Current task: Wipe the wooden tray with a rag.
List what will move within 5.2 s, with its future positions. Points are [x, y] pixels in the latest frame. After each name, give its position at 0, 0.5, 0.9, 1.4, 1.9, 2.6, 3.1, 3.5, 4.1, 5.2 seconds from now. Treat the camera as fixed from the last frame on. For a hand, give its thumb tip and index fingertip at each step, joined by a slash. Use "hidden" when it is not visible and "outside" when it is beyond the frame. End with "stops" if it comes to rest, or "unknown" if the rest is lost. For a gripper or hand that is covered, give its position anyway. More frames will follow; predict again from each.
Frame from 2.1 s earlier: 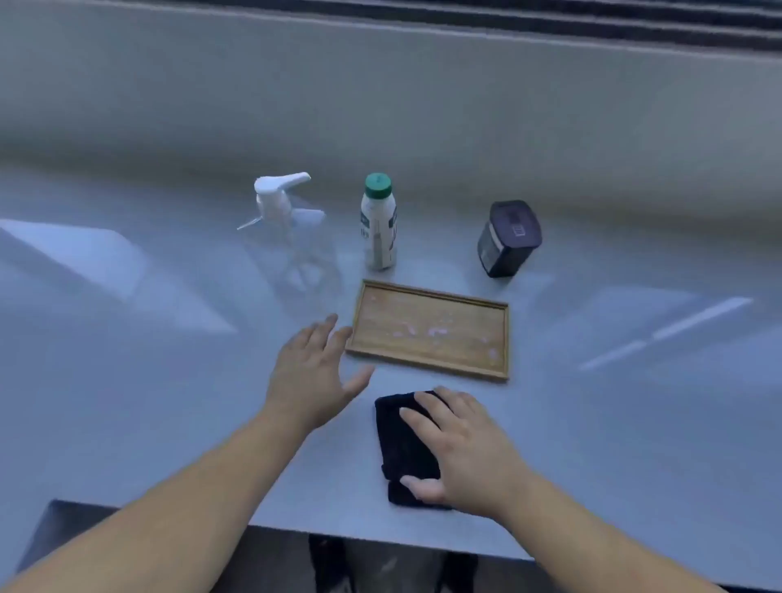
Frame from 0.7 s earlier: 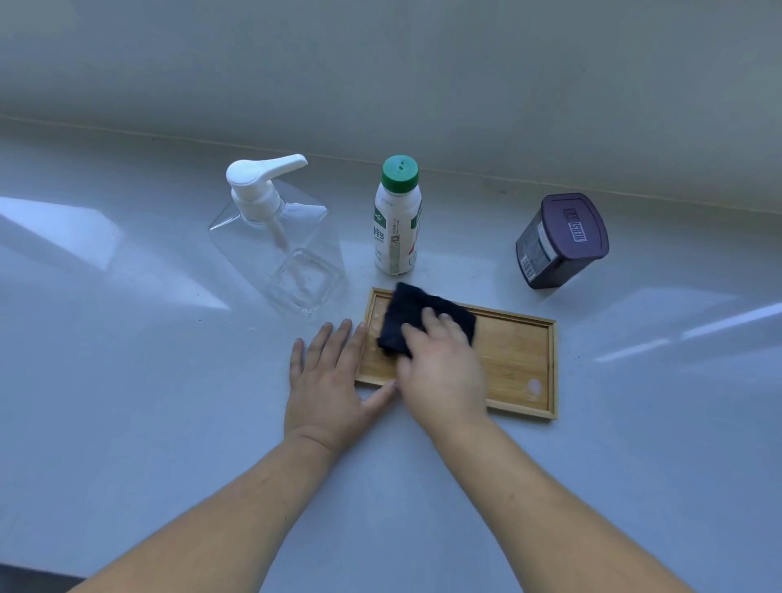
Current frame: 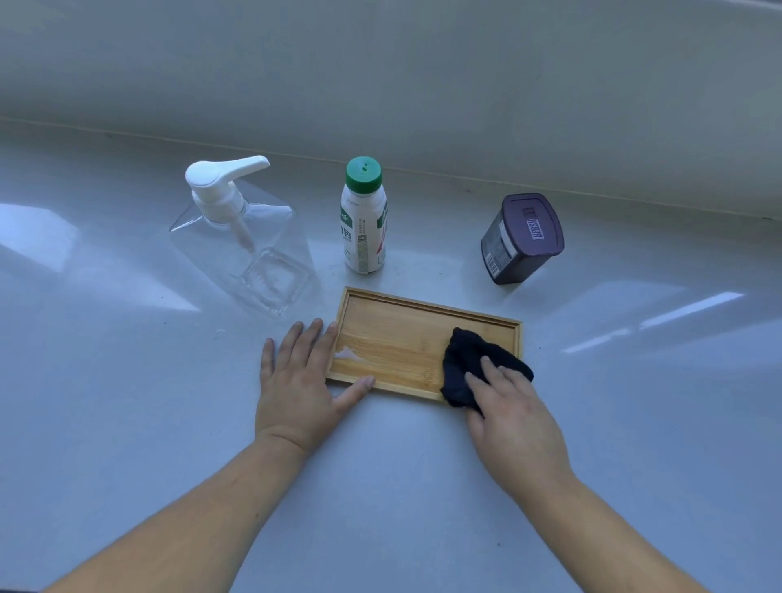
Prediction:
wooden tray: [425, 350] [425, 350] [425, 350] [425, 350] [425, 350] [425, 350] [425, 350] [425, 350] [425, 350] [443, 341]
dark navy rag: [480, 369] [364, 314] [348, 361] [431, 370] [401, 327] [381, 310] [363, 356] [430, 323] [360, 346] [411, 449]
left hand: [368, 374]/[328, 325] [363, 373]/[326, 329] [335, 371]/[324, 325] [371, 375]/[330, 322] [373, 375]/[324, 323] [368, 372]/[335, 327] [354, 368]/[334, 330] [366, 369]/[334, 320] [350, 368]/[335, 323] [367, 335]/[331, 312]
right hand: [472, 413]/[471, 379] [356, 342]/[357, 329] [355, 383]/[360, 386] [436, 399]/[438, 387] [398, 340]/[395, 323] [361, 312]/[360, 308] [361, 346]/[353, 345] [442, 305]/[428, 291] [360, 353]/[347, 340] [542, 362]/[538, 355]

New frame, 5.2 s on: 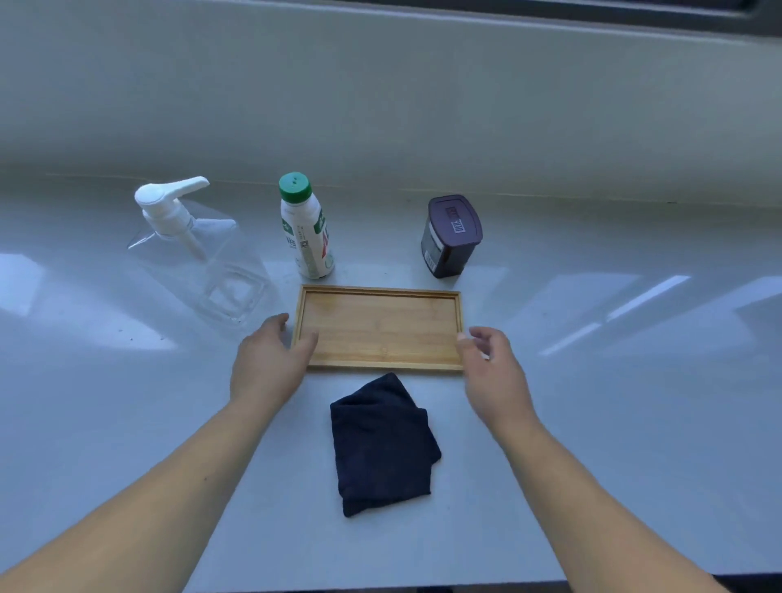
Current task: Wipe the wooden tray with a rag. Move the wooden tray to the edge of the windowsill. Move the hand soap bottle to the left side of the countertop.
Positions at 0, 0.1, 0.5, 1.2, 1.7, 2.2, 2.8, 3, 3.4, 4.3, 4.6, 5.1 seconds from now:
wooden tray: [379, 328] [382, 328] [390, 343] [588, 311] [587, 255] [562, 239] [551, 237] [560, 228] [561, 225] [561, 225] [561, 225] hidden
clear pump soap bottle: [205, 259] [205, 259] [205, 259] [205, 259] [205, 259] [205, 259] [205, 259] [205, 259] [205, 259] [205, 259] [207, 255] [127, 261]
left hand: [313, 330]/[284, 316] [318, 308]/[289, 309] [317, 314]/[296, 331] [535, 270]/[514, 287] [560, 213]/[532, 234] [542, 195]/[530, 217] [563, 196]/[517, 199] [585, 217]/[544, 198] [571, 208]/[523, 178] [135, 308]/[33, 261] [210, 265]/[111, 208] [113, 266]/[18, 211]
right hand: [460, 334]/[463, 331] [483, 309]/[474, 324] [486, 305]/[466, 346] [736, 265]/[682, 305] [720, 194]/[672, 240] [686, 171]/[645, 220] [669, 181]/[649, 207] [660, 217]/[666, 202] [623, 220]/[626, 183] [228, 310]/[256, 262] [242, 253]/[273, 249] [176, 258]/[193, 272]

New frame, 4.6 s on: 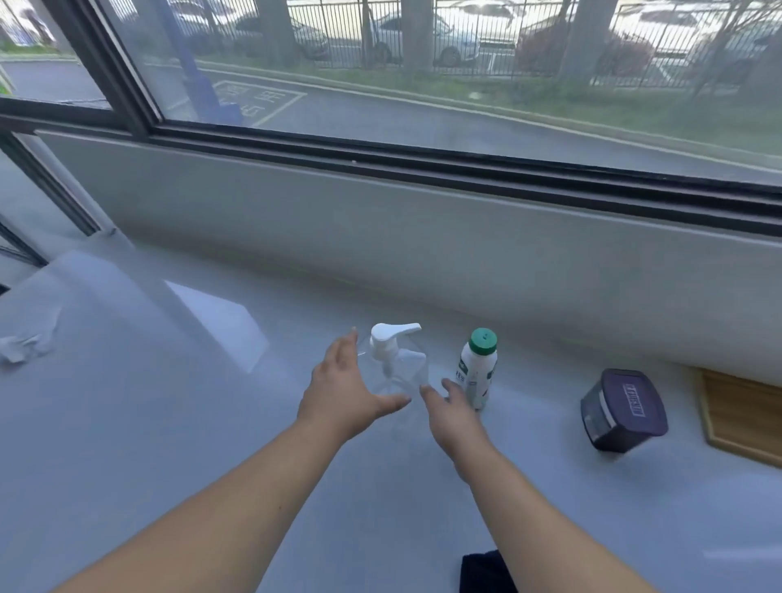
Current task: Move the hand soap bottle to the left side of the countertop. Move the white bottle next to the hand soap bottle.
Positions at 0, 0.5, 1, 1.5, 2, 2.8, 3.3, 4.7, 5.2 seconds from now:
clear pump soap bottle: [393, 372] [345, 368] outside hidden hidden outside outside stops
left hand: [407, 395]/[348, 329] [346, 383]/[301, 325] outside unknown
right hand: [425, 383]/[444, 378] [375, 373]/[379, 382] outside unknown

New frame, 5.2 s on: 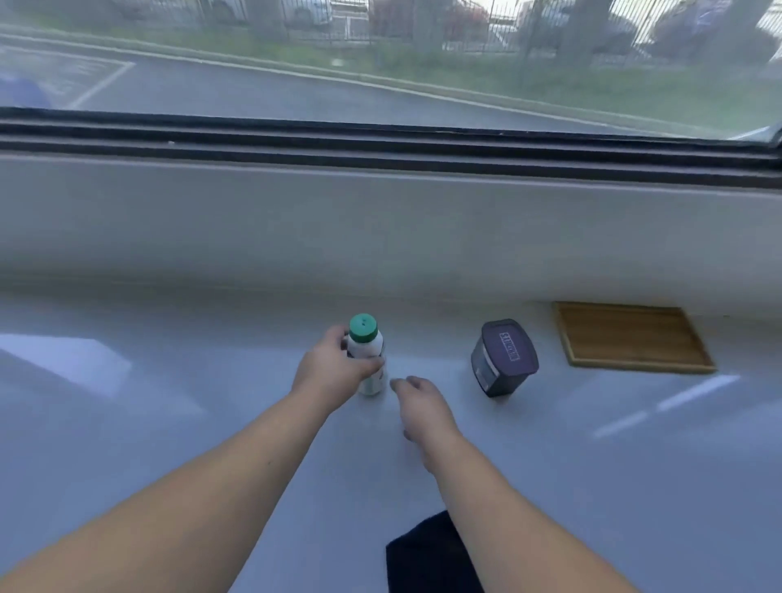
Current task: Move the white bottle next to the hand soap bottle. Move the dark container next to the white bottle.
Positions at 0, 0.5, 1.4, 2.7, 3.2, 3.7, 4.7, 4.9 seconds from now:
white bottle with green cap: [365, 356] [264, 394] hidden hidden hidden hidden hidden hidden
left hand: [380, 361]/[360, 334] [279, 399]/[248, 362] unknown
right hand: [393, 385]/[396, 390] [308, 398]/[300, 406] unknown

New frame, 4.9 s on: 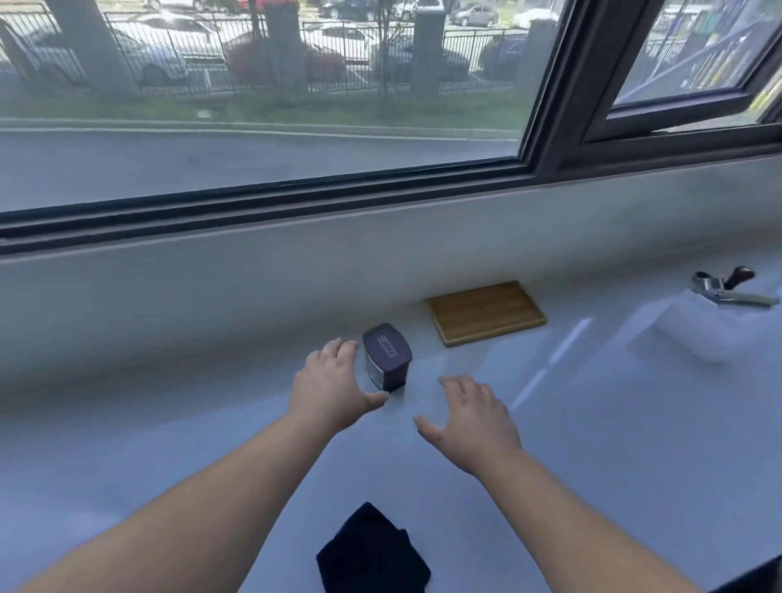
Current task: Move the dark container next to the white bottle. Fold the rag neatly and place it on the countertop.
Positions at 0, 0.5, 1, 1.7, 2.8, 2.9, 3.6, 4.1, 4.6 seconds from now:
dark container with purple lid: [386, 357] [390, 356] [334, 372] outside hidden hidden hidden hidden hidden
left hand: [388, 391]/[353, 336] [409, 370]/[388, 316] [355, 384]/[317, 334] unknown
right hand: [418, 412]/[444, 377] [403, 372]/[410, 360] [356, 383]/[346, 390] outside unknown

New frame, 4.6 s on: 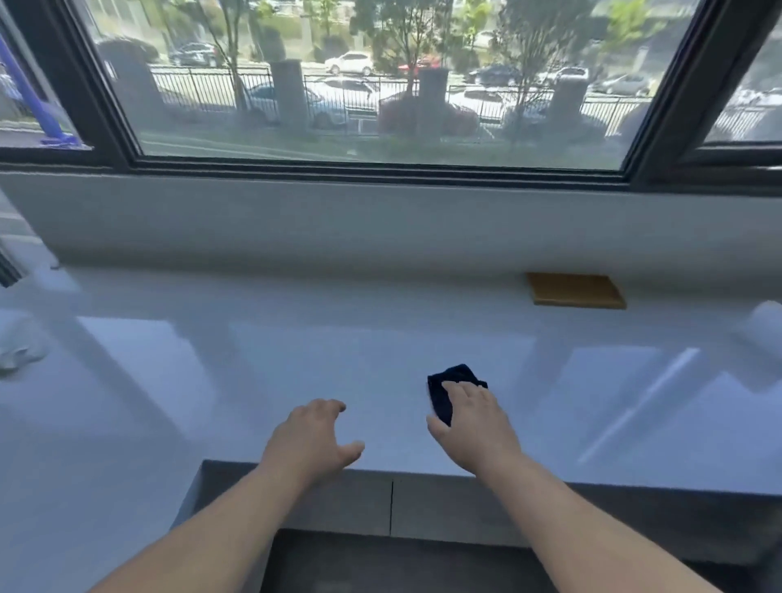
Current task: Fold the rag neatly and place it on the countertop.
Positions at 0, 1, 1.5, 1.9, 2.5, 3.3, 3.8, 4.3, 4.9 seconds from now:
dark navy rag: [455, 389] [460, 405] [464, 392] [470, 314] [460, 305] [459, 307] [455, 309] [464, 288] [454, 334]
left hand: [360, 439]/[343, 401] [446, 390]/[433, 373] [451, 370]/[452, 357] [476, 288]/[477, 293] [465, 247]/[474, 266] [447, 290]/[443, 279] [437, 296]/[444, 284] [447, 255]/[449, 257] [443, 314]/[432, 305]
right hand: [433, 411]/[449, 379] [475, 392]/[483, 389] [471, 353]/[476, 350] [496, 282]/[497, 294] [505, 263]/[462, 292] [481, 292]/[475, 292] [484, 304]/[477, 294] [495, 253]/[480, 264] [470, 318]/[471, 306]

